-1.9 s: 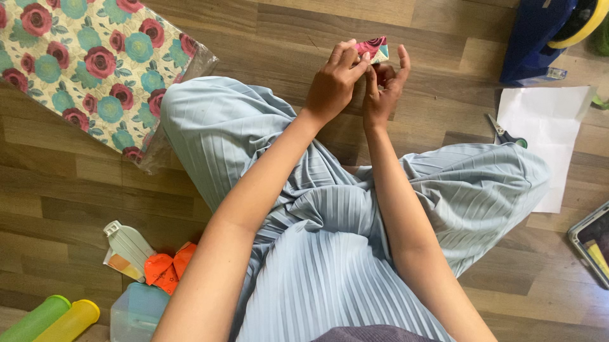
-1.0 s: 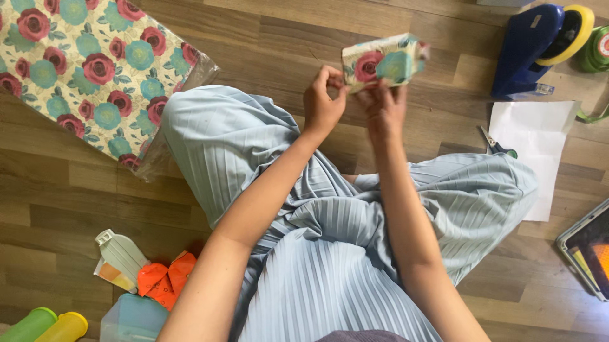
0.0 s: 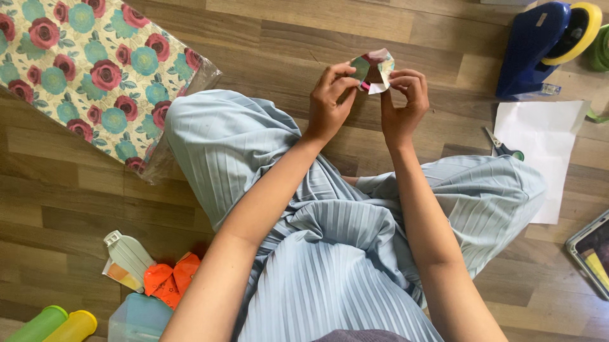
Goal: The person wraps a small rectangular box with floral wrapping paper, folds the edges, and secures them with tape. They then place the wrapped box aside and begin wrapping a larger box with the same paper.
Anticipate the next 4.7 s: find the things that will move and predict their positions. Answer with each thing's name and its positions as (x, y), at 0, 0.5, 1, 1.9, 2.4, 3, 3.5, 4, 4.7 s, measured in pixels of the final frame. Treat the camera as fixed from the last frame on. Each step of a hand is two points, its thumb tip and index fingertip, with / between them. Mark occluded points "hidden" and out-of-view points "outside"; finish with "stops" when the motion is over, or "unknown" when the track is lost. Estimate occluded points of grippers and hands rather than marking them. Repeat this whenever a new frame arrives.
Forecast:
small box in floral wrapping paper: (372, 73) (375, 84) (376, 79) (370, 87) (372, 87) (377, 84) (374, 86) (378, 89) (375, 91)
left hand: (357, 86)/(356, 82) (368, 98)/(364, 87) (378, 100)/(367, 91) (368, 99)/(370, 67) (369, 101)/(371, 65) (364, 99)/(358, 81) (368, 100)/(370, 93) (363, 103)/(367, 98) (371, 113)/(378, 107)
right hand: (383, 85)/(391, 82) (388, 75)/(397, 79) (404, 81)/(397, 75) (377, 102)/(369, 98) (380, 110)/(380, 83) (382, 102)/(394, 94) (383, 100)/(384, 97) (382, 104)/(386, 104) (380, 111)/(387, 91)

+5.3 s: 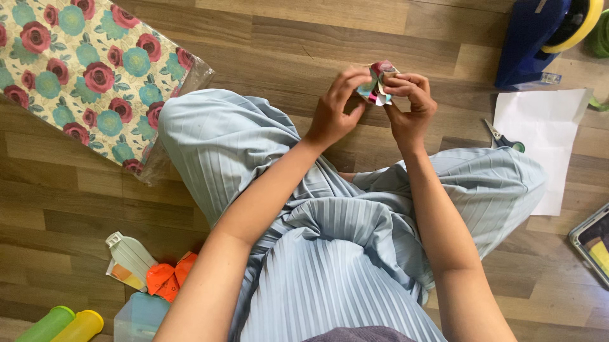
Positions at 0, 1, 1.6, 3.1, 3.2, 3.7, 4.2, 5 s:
small box in floral wrapping paper: (378, 85) (371, 88) (362, 90) (366, 100) (364, 101) (365, 89) (371, 82) (373, 75)
left hand: (367, 102)/(370, 84) (355, 76)/(361, 54) (370, 91)/(374, 72) (368, 100)/(371, 91) (367, 99)/(371, 91) (366, 88)/(369, 75) (342, 98)/(350, 87) (360, 85)/(362, 78)
right hand: (379, 97)/(383, 90) (374, 103)/(381, 97) (377, 122)/(371, 101) (362, 95)/(370, 79) (365, 91)/(369, 81) (391, 98)/(397, 78) (375, 98)/(378, 85) (373, 92)/(382, 83)

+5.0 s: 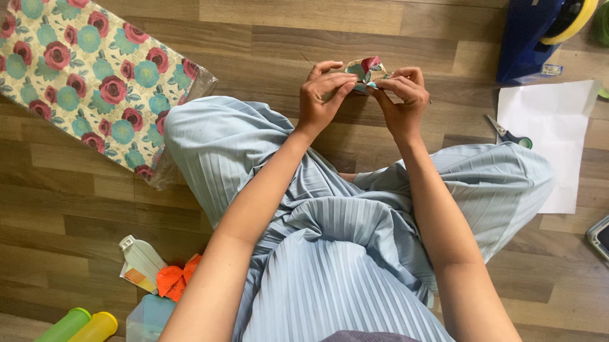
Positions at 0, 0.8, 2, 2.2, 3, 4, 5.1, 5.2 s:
small box in floral wrapping paper: (366, 75) (360, 88) (363, 78) (363, 81) (364, 84) (374, 76) (360, 67) (360, 67)
left hand: (354, 86)/(355, 78) (352, 90)/(352, 77) (362, 88)/(368, 77) (360, 89)/(366, 80) (362, 83)/(365, 76) (360, 86)/(370, 77) (353, 79)/(360, 75) (353, 78)/(360, 75)
right hand: (369, 91)/(376, 82) (368, 94)/(374, 90) (373, 82)/(372, 74) (369, 86)/(371, 77) (373, 82)/(372, 75) (373, 83)/(371, 74) (574, 60)/(576, 59) (578, 62)/(579, 65)

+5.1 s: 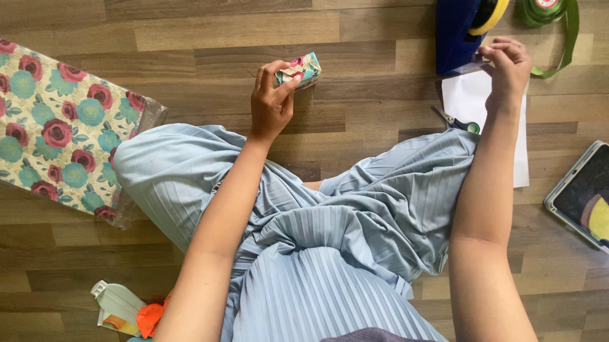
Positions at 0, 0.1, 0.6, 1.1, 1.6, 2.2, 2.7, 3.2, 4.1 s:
left hand: (293, 84)/(299, 80) (293, 84)/(298, 80) (294, 83)/(298, 79) (292, 81)/(298, 77) (293, 83)/(299, 76) (292, 87)/(295, 73) (290, 80)/(290, 73) (292, 83)/(289, 75) (290, 83)/(297, 65)
right hand: (489, 48)/(490, 47) (492, 49)/(493, 52) (494, 72)/(491, 75) (477, 75)/(474, 76) (475, 85)/(472, 82) (312, 84)/(330, 50) (305, 77)/(336, 53) stops

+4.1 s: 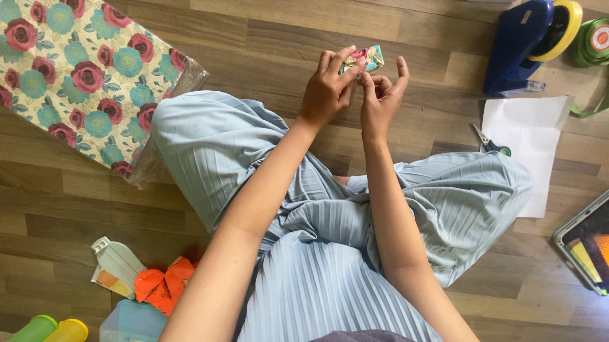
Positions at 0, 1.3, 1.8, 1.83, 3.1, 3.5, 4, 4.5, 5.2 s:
small box in floral wrapping paper: (363, 61) (375, 61) (389, 83) (390, 84) (405, 89) (404, 97) (395, 98) (378, 110) (347, 115)
left hand: (350, 78)/(365, 61) (313, 89)/(321, 72) (341, 117)/(346, 89) (342, 119)/(347, 90) (356, 146)/(363, 103) (351, 128)/(355, 94) (340, 126)/(345, 100) (326, 126)/(345, 105) (310, 92)/(335, 89)
right hand: (366, 75)/(400, 57) (414, 110)/(431, 76) (438, 131)/(448, 102) (439, 132)/(449, 102) (425, 162)/(472, 110) (461, 158)/(480, 117) (462, 154)/(456, 108) (433, 162)/(426, 111) (392, 153)/(390, 123)

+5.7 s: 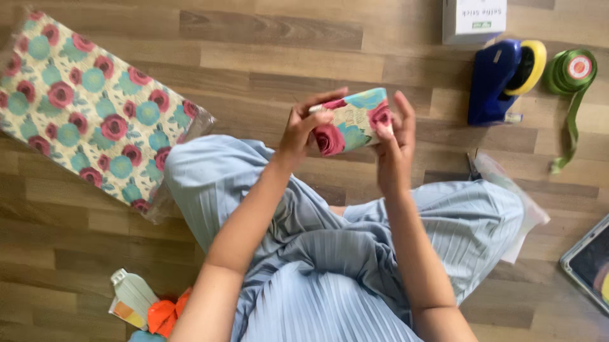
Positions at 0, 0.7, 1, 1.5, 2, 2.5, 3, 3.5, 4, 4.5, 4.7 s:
small box in floral wrapping paper: (351, 122) outside outside outside outside hidden hidden hidden hidden hidden hidden
pack of floral wrapping paper in plastic sleeve: (97, 114) (97, 114) (97, 114) (97, 114) (97, 114) (97, 114) (97, 114) (113, 63) (102, 65) (112, 78) (113, 77)
left hand: (330, 114)/(339, 88) outside outside unknown
right hand: (381, 131)/(398, 101) outside outside outside outside (393, 69)/(403, 35) (328, 106)/(323, 93) (195, 113)/(188, 107) (183, 106)/(165, 96) (143, 105)/(140, 106) (118, 90)/(112, 92)

